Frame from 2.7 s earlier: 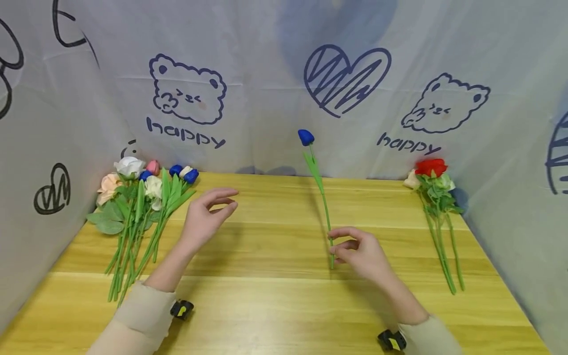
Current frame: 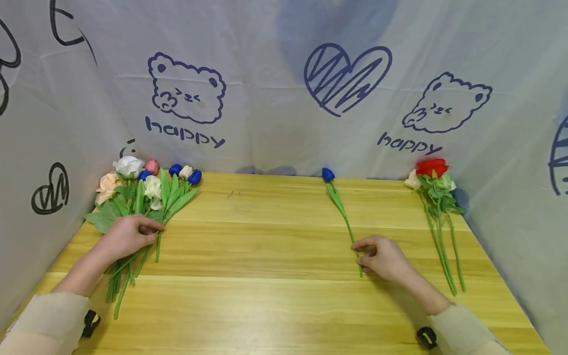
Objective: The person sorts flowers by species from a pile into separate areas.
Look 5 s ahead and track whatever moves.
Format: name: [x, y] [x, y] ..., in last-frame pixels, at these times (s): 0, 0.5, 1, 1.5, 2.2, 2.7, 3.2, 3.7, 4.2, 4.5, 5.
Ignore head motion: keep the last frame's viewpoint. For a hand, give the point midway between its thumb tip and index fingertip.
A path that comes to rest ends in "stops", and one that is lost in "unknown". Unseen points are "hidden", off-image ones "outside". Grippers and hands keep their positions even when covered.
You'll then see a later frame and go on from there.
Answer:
blue tulip: [169, 212] [169, 214] [170, 205] [230, 188] [298, 184] [297, 191] [300, 189] [317, 196] [335, 213] [341, 215] [340, 217]
left hand: [166, 230] [167, 228] [176, 215] [233, 200] [293, 198] [295, 202] [296, 203] [258, 193] [208, 205] [188, 212] [174, 220]
right hand: [349, 251] [349, 250] [348, 234] [322, 223] [291, 231] [292, 232] [297, 233] [315, 237] [339, 245] [346, 246] [344, 248]

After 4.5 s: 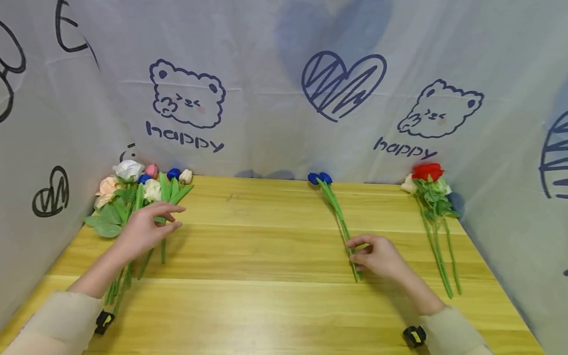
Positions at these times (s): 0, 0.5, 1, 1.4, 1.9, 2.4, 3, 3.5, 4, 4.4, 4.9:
blue tulip: [165, 198] [165, 198] [166, 208] [166, 208] [166, 206] [167, 198] [197, 181] [263, 181] [291, 178] [290, 181] [294, 182]
left hand: [187, 215] [172, 223] [173, 227] [169, 225] [169, 221] [173, 212] [209, 200] [266, 203] [292, 204] [291, 206] [285, 203]
right hand: [343, 248] [341, 251] [341, 251] [341, 251] [340, 250] [345, 240] [336, 223] [297, 230] [292, 234] [292, 236] [299, 235]

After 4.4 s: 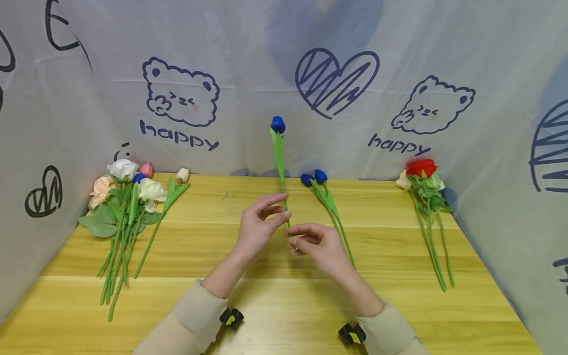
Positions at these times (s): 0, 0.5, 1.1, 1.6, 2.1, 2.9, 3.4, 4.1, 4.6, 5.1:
blue tulip: [281, 177] [285, 177] [320, 193] [342, 210] [341, 215] stops
cream tulip: [163, 214] [163, 214] [163, 214] [163, 214] [163, 214] [160, 206] [162, 205] [166, 205] [166, 200] [175, 207]
left hand: [286, 203] [280, 200] [231, 198] [191, 208] [171, 221] [167, 229] [164, 228] [166, 225] [172, 215] [183, 220]
right hand: [287, 233] [294, 231] [328, 237] [349, 247] [349, 248] [345, 248] [345, 247] [345, 247] [344, 247] [345, 233]

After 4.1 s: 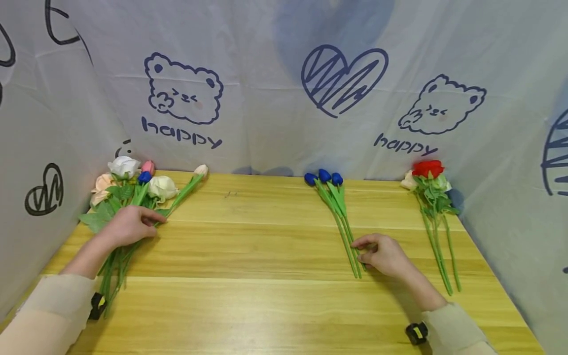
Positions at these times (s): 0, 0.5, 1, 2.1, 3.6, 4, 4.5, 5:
cream tulip: [169, 211] [174, 203] [183, 208] [272, 186] [307, 181] [321, 200] [324, 213] [321, 213]
left hand: [168, 224] [174, 214] [185, 220] [274, 203] [250, 200] [204, 200] [164, 212] [154, 225]
right hand: [349, 249] [349, 248] [350, 235] [290, 233] [306, 232] [325, 241] [333, 249] [332, 251]

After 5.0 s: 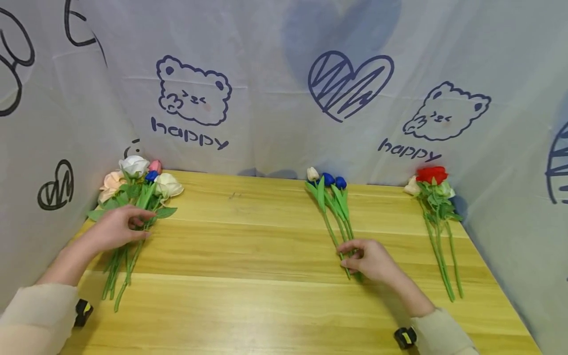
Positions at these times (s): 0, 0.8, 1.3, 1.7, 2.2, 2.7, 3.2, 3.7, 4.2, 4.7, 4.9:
cream rose: [147, 227] [146, 227] [145, 223] [150, 219] [166, 206] [224, 204] [282, 203] [303, 204] [302, 206] [306, 200] [316, 197]
left hand: [160, 223] [159, 225] [159, 221] [162, 213] [177, 197] [220, 193] [273, 194] [294, 192] [296, 195] [295, 190] [290, 190]
right hand: [335, 253] [334, 253] [334, 253] [334, 252] [334, 249] [333, 226] [301, 230] [297, 238] [297, 240] [302, 236] [312, 234]

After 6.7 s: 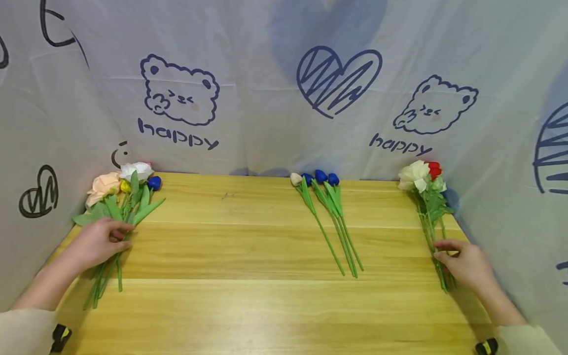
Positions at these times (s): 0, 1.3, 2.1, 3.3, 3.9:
blue tulip: [136, 220] [138, 220] [157, 213] [274, 193] [289, 195]
left hand: [140, 234] [139, 233] [165, 215] [274, 199] [288, 201]
right hand: [425, 244] [418, 246] [409, 227] [293, 232] [287, 240]

